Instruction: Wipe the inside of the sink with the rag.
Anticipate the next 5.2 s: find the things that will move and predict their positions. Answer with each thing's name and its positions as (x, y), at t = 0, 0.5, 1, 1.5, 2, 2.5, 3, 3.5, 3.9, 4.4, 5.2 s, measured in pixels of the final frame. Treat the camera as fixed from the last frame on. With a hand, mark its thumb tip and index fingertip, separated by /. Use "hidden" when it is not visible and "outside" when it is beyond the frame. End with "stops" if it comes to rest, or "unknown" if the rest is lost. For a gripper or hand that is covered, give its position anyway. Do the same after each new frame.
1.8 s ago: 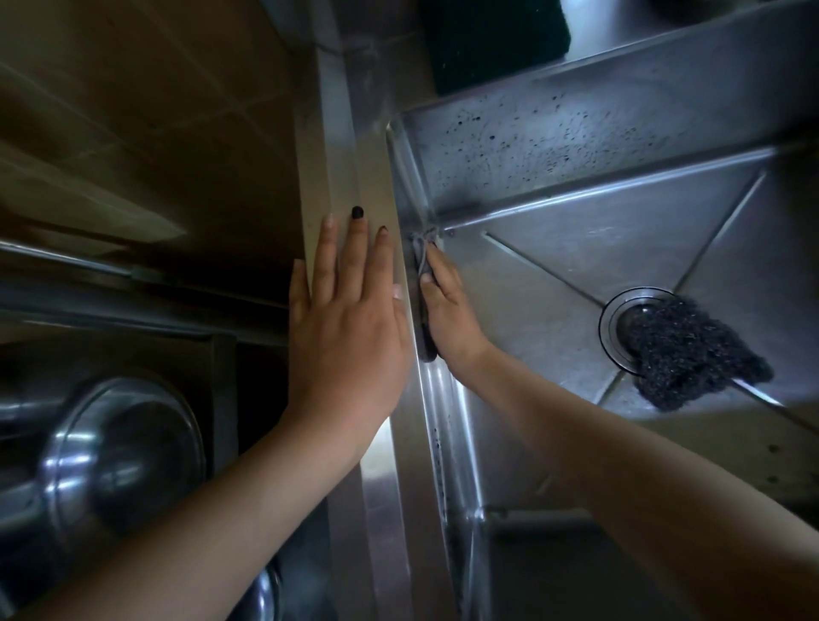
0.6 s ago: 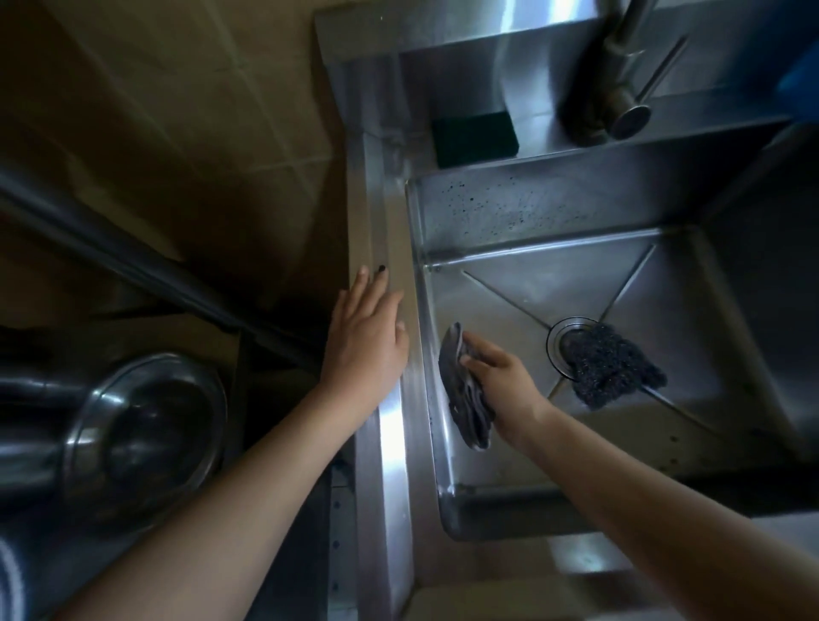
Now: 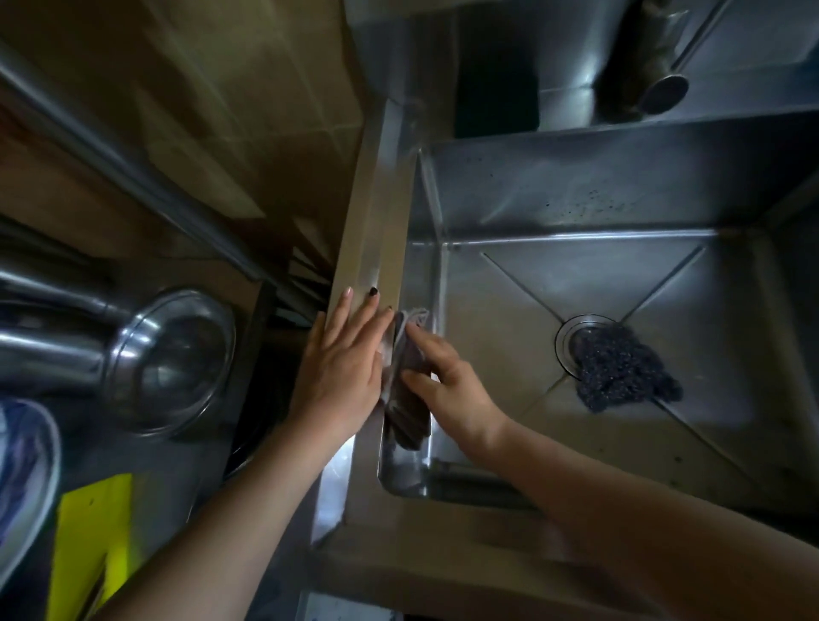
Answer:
folded grey rag: (408, 382) (414, 379) (433, 394) (409, 407) (417, 392) (433, 403) (422, 401) (423, 431) (403, 436) (408, 440) (434, 447)
left hand: (376, 341)/(389, 300) (379, 343)/(388, 303) (378, 341)/(386, 300) (379, 345)/(386, 302) (380, 343)/(387, 301) (378, 345)/(385, 301) (378, 341)/(386, 303) (371, 377)/(381, 340) (365, 400)/(374, 356) (366, 400)/(373, 353) (364, 393)/(372, 351)
right hand: (404, 375)/(401, 322) (399, 386)/(404, 341) (420, 398)/(426, 363) (394, 404)/(401, 352) (401, 397)/(406, 351) (421, 409)/(426, 369) (406, 394)/(408, 349) (402, 437)/(408, 382) (380, 463)/(398, 398) (388, 470)/(403, 408) (419, 468)/(421, 419)

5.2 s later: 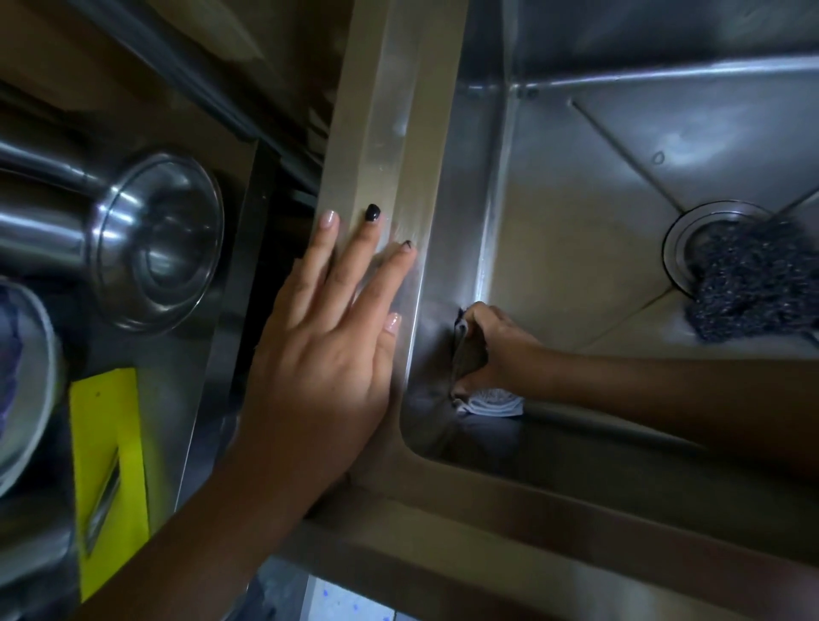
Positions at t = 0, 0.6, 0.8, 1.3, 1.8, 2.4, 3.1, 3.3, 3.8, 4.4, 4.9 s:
folded grey rag: (476, 369) (444, 387) (444, 385) (474, 373) (477, 373) (451, 394) (773, 430) outside (680, 348) (542, 396) (509, 299)
left hand: (381, 301)/(396, 236) (382, 306)/(398, 241) (386, 305)/(398, 237) (377, 301)/(398, 235) (382, 301)/(395, 237) (385, 309)/(398, 244) (446, 329)/(451, 250) (465, 311)/(472, 230) (479, 322)/(464, 258) (466, 309)/(462, 256) (453, 300)/(461, 254)
right hand: (455, 392)/(462, 333) (409, 426)/(431, 339) (402, 422)/(433, 336) (448, 394)/(457, 333) (449, 391)/(464, 333) (419, 419)/(433, 345) (698, 400)/(801, 341) (796, 405)/outside (666, 369)/(637, 315) (556, 425)/(523, 403) (535, 337)/(503, 303)

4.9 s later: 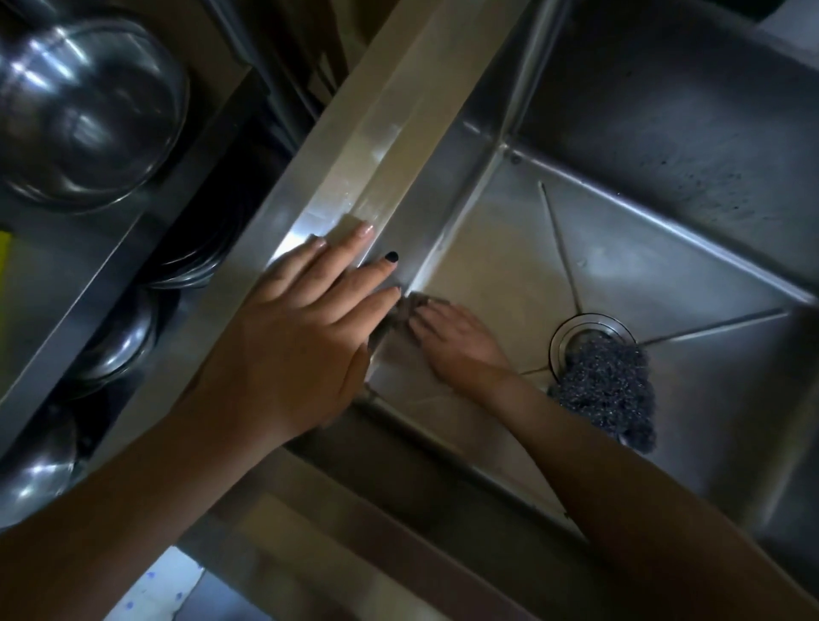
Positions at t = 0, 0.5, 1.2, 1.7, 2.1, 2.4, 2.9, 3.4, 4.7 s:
folded grey rag: (425, 323) (475, 341) (511, 287) (514, 273) (515, 273) (482, 301) (550, 217) (486, 269) (521, 360)
left hand: (363, 319)/(389, 280) (366, 319)/(389, 281) (370, 320)/(391, 272) (366, 316)/(390, 262) (363, 314)/(380, 235) (375, 313)/(381, 235) (373, 318)/(383, 239) (376, 320)/(387, 242) (373, 326)/(390, 256)
right hand: (432, 364)/(419, 324) (460, 348)/(472, 320) (500, 285)/(515, 266) (503, 267)/(523, 248) (507, 270)/(531, 247) (464, 311)/(484, 289) (546, 212)/(564, 194) (466, 274)/(486, 251) (509, 344)/(521, 314)

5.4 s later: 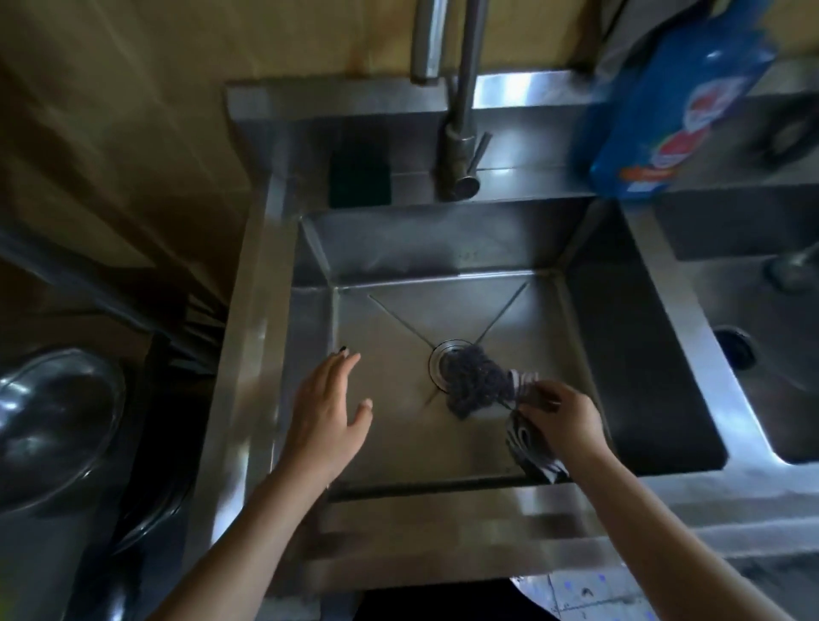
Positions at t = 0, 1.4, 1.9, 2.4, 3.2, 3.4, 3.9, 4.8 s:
folded grey rag: (531, 433) (550, 416) (520, 430) (492, 443) (516, 446) (478, 454) (519, 443) (529, 433)
left hand: (365, 398)/(355, 352) (524, 364)/(538, 352) (502, 397)/(522, 381) (500, 397)/(522, 383) (498, 396)/(520, 382) (498, 395)/(521, 381) (497, 394)/(519, 378) (507, 392)/(523, 375)
right hand: (520, 408)/(526, 389) (549, 409)/(563, 417) unknown

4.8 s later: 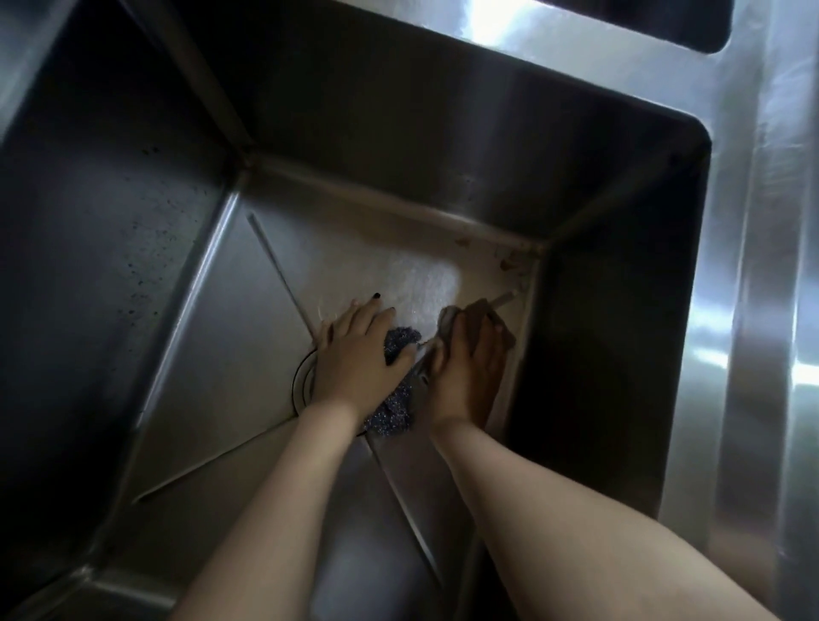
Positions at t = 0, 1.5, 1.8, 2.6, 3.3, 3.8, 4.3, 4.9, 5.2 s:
folded grey rag: (468, 333) (481, 285) (443, 243) (497, 278) (494, 264) (470, 286) (491, 266) (487, 273) (441, 254)
left hand: (409, 340)/(391, 300) (413, 259)/(370, 219) (398, 253)/(369, 218) stops
right hand: (446, 340)/(465, 309) (464, 288)/(493, 262) (418, 249)/(436, 220) (487, 277)/(514, 252) (485, 260)/(508, 237) (458, 287)/(481, 258) (484, 263)/(509, 238) (486, 261)/(517, 246) (423, 260)/(431, 229)

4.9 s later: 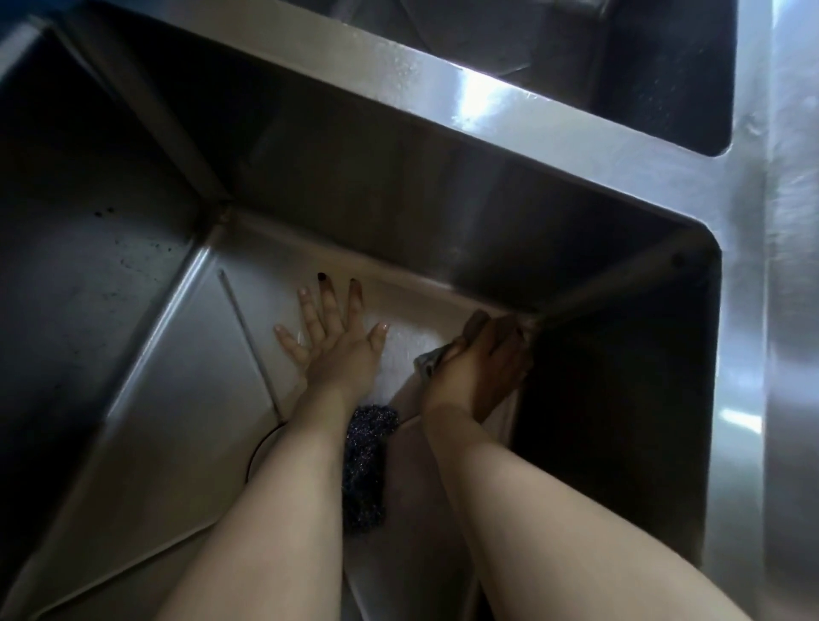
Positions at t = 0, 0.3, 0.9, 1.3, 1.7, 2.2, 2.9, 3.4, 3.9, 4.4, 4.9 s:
folded grey rag: (475, 346) (426, 322) (372, 316) (322, 284) (242, 264) (357, 312) (304, 281) (316, 288) (302, 290) (381, 357) outside
left hand: (379, 317)/(349, 278) (374, 316)/(350, 276) (312, 373)/(262, 351) (321, 355)/(259, 347) (323, 364)/(260, 350) (323, 366)/(260, 352) (323, 366)/(260, 352) (323, 365)/(260, 353) (323, 367)/(258, 353) (263, 456)/(202, 441) outside
right hand: (474, 334)/(507, 319) (406, 329)/(416, 295) (354, 338)/(341, 294) (312, 306)/(281, 274) (235, 279)/(199, 243) (367, 346)/(338, 310) (314, 302)/(279, 271) (317, 310)/(289, 276) (301, 317)/(262, 282) (351, 343)/(326, 328) outside

